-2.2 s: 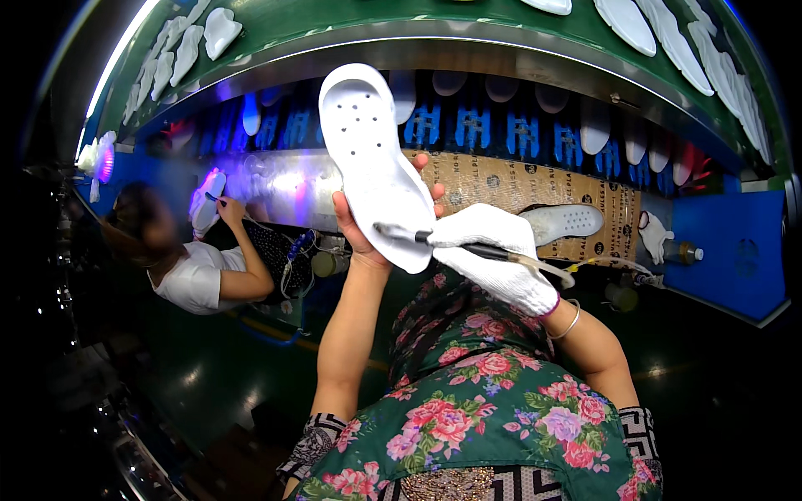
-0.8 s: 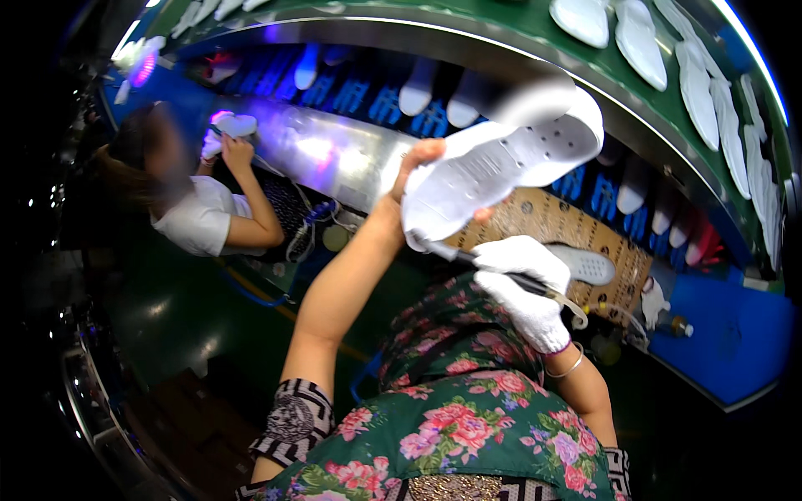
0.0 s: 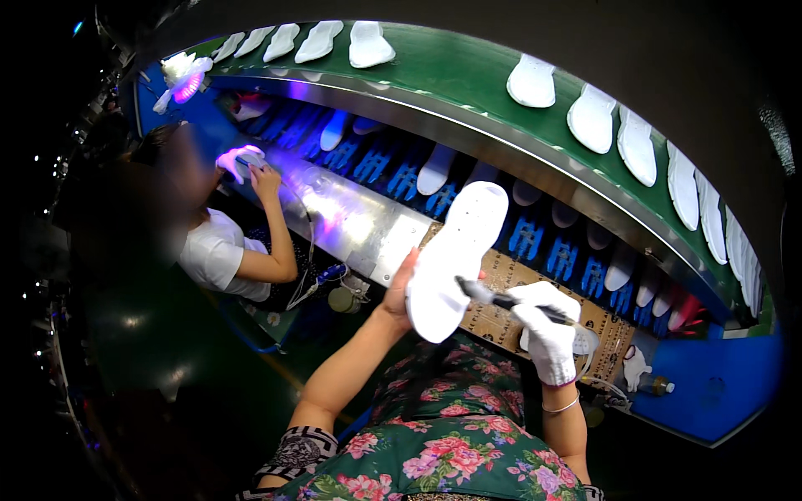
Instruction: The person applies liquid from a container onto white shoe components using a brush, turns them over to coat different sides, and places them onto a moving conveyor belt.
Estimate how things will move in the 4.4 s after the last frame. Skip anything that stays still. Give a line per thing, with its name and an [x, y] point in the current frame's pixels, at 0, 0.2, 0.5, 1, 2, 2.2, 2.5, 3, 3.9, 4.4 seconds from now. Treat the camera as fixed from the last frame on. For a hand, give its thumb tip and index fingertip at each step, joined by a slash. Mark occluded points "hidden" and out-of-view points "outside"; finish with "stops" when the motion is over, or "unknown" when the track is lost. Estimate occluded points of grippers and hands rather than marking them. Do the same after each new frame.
black-handled brush with feed tube: [508, 302] [553, 294] [521, 300] [531, 300] [546, 320] [514, 331] [524, 335] [539, 305] [474, 323] [475, 329]
white perforated shoe sole: [454, 261] [441, 211] [483, 73] stops
white perforated shoe sole: [370, 45] [370, 45] [370, 45] [380, 98] [417, 281] [462, 358] [485, 363] [505, 325] [463, 284] [440, 261]
left hand: [412, 247]/[470, 246] [375, 212]/[469, 196] [432, 79]/[478, 91] [473, 85]/[458, 64] [334, 227]/[344, 209] [443, 288]/[457, 292] [439, 317]/[491, 347] [452, 297]/[506, 295] [397, 265]/[469, 267] [362, 258]/[455, 270]
right hand: [515, 313]/[518, 302] [565, 303]/[566, 294] [532, 306]/[536, 297] [541, 307]/[543, 299] [561, 326]/[557, 311] [530, 335]/[528, 323] [524, 342]/[527, 329] [525, 311]/[532, 294] [471, 339]/[470, 320] [458, 342]/[461, 324]

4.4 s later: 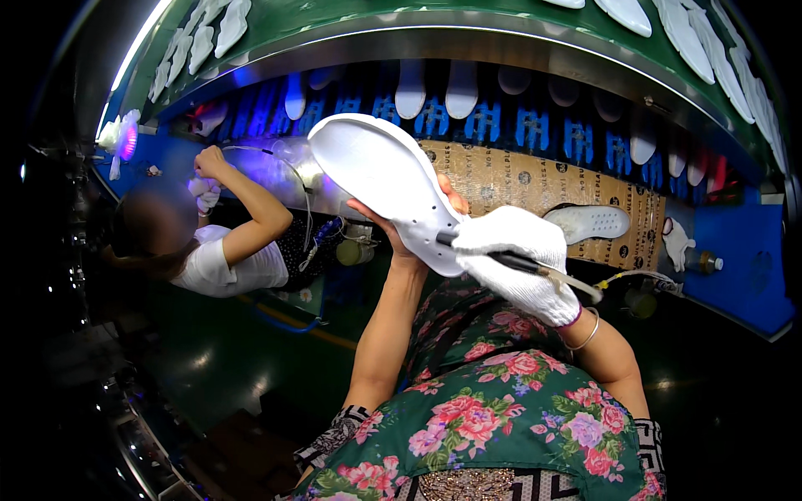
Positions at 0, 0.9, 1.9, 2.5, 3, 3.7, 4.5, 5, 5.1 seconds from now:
black-handled brush with feed tube: [476, 249] [458, 272] [460, 249] [485, 218] [479, 220] [474, 190] [447, 204] [451, 246] [462, 218]
white perforated shoe sole: [391, 190] [406, 153] [425, 170] [435, 210] [430, 199] [441, 194] [396, 154] [389, 156] [389, 154]
left hand: [341, 210]/[443, 186] [344, 145]/[443, 138] [403, 128]/[451, 139] [413, 197]/[448, 176] [377, 213]/[454, 171] [406, 210]/[459, 181] [357, 185]/[430, 143] [345, 180]/[426, 143] [341, 178]/[423, 139]
right hand: [463, 269]/[457, 249] [447, 282]/[440, 269] [461, 255]/[457, 243] [476, 229]/[473, 216] [471, 237]/[471, 217] [465, 209]/[467, 188] [449, 225]/[443, 200] [443, 254]/[435, 236] [449, 242]/[441, 224]

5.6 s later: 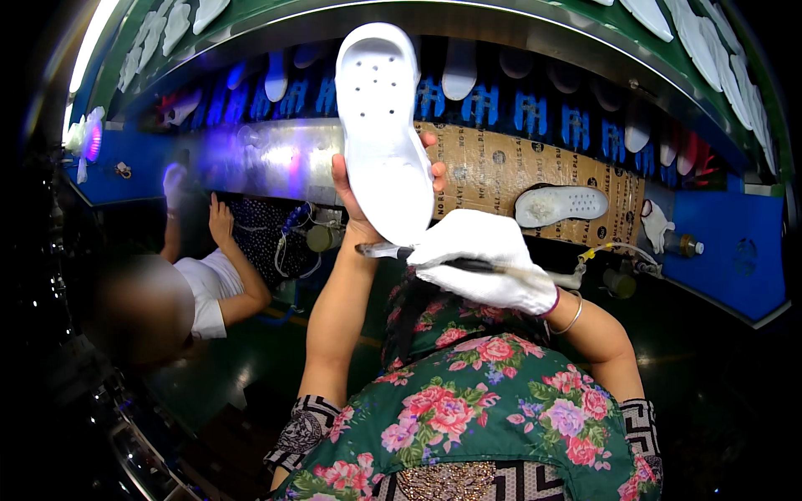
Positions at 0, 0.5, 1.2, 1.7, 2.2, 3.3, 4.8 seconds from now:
black-handled brush with feed tube: [439, 259] [447, 238] [418, 261] [422, 227] [496, 102] [489, 191] [484, 181]
white perforated shoe sole: [382, 133] [421, 135] [434, 126] [402, 116] [421, 168] [275, 129] outside
left hand: [328, 153]/[412, 117] [327, 145]/[446, 127] [328, 128]/[448, 100] [316, 124]/[423, 88] [375, 152]/[443, 146] [218, 175]/[315, 97] [207, 41]/[198, 40]
right hand: [430, 264]/[424, 253] [439, 256]/[432, 239] [422, 278]/[403, 271] [419, 253]/[412, 234] [479, 113]/[477, 98] [506, 190]/[501, 180] [499, 178]/[493, 171]

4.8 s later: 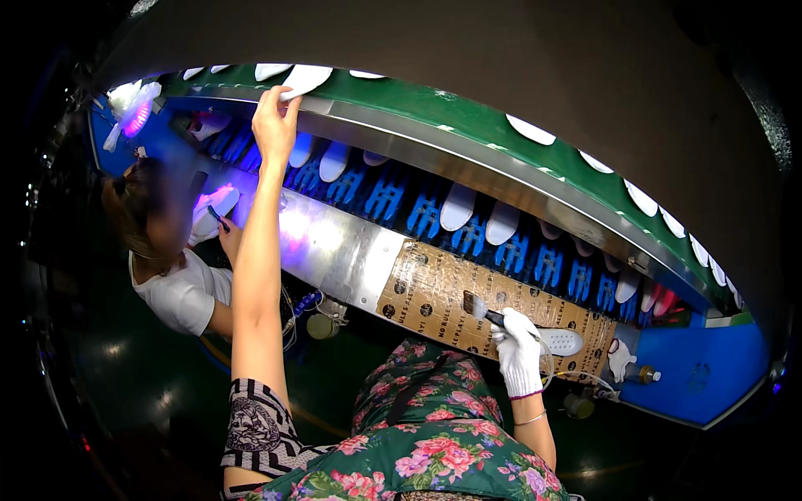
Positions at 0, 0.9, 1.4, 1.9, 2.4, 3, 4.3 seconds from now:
black-handled brush with feed tube: [497, 319] [496, 385] [521, 368] [503, 366] [498, 346] [448, 370] [433, 369]
white perforated shoe sole: [306, 80] [459, 379] [482, 356] [479, 346] [442, 333] [405, 302] [422, 264]
left hand: [297, 97]/[290, 90] [435, 315]/[462, 312] [431, 324]/[493, 318] [430, 326]/[484, 314] [386, 315]/[441, 295] [338, 295]/[435, 293] [354, 230]/[445, 247]
right hand: [511, 319]/[506, 312] [497, 401]/[498, 394] [517, 381]/[523, 370] [498, 377]/[502, 365] [485, 365]/[492, 346] [446, 375]/[447, 363] [426, 379]/[421, 373]

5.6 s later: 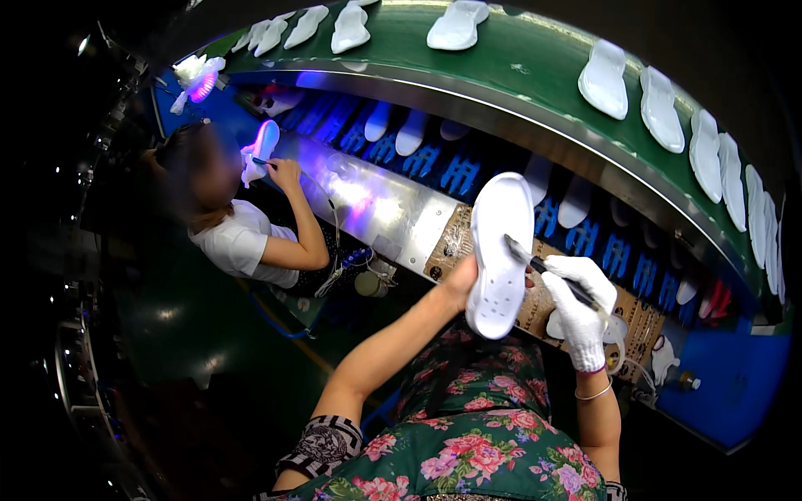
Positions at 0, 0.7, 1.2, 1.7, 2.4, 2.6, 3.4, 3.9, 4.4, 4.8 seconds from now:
black-handled brush with feed tube: [549, 272] [526, 309] [537, 281] [517, 294] [511, 304] [528, 306] [498, 329] [483, 346] [483, 347] [492, 331]
white perforated shoe sole: [500, 256] [489, 282] [506, 288] [498, 266] [497, 236] [494, 236] [495, 231] [520, 236] [530, 245] [521, 233]
left hand: [491, 239]/[521, 244] [448, 291]/[497, 255] [468, 294]/[514, 272] [451, 275]/[513, 254] [443, 246]/[520, 234] [437, 240]/[513, 224] [432, 227]/[509, 219] [444, 211]/[530, 223] [462, 217]/[534, 220] [453, 204]/[527, 206]
right hand: [548, 280]/[551, 269] [517, 320]/[523, 305] [525, 312]/[528, 286] [510, 309]/[517, 296] [506, 317]/[509, 304] [517, 313]/[523, 302] [491, 336]/[492, 326] [480, 360]/[478, 348] [483, 358]/[481, 348] [487, 341]/[492, 327]

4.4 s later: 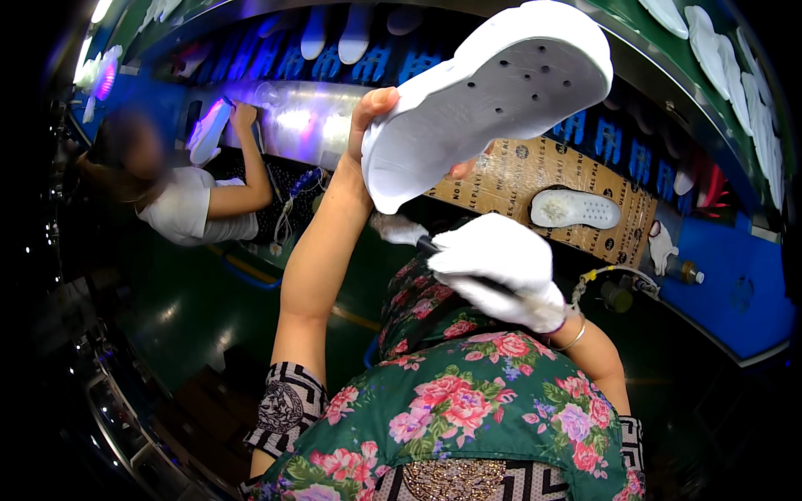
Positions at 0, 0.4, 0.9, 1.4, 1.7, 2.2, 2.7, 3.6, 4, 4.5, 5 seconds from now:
black-handled brush with feed tube: [449, 257] [455, 234] [459, 215] [457, 185] [525, 140] [511, 159] [514, 165] [472, 164] [507, 196] [534, 159] [499, 144]
white perforated shoe sole: [482, 106] [467, 93] [426, 98] [402, 137] [284, 53] outside stops
white perforated shoe sole: outside outside outside outside outside outside outside [362, 205] [472, 238] [482, 185] [455, 174]
left hand: [375, 87]/[486, 83] [363, 76]/[472, 66] [363, 87]/[443, 82] [347, 138]/[416, 118] [218, 103]/[338, 23] outside outside [302, 139]/[309, 120] [415, 191]/[480, 203] [411, 158]/[490, 143] [383, 149]/[470, 134]
right hand: [453, 271]/[444, 259] [452, 248]/[453, 229] [456, 224]/[454, 205] [458, 188]/[456, 173] [541, 148]/[541, 135] [525, 160]/[525, 150] [530, 166]/[530, 157] [489, 173]/[483, 152] [506, 206]/[506, 186] [519, 175]/[523, 139] [489, 171]/[487, 143]

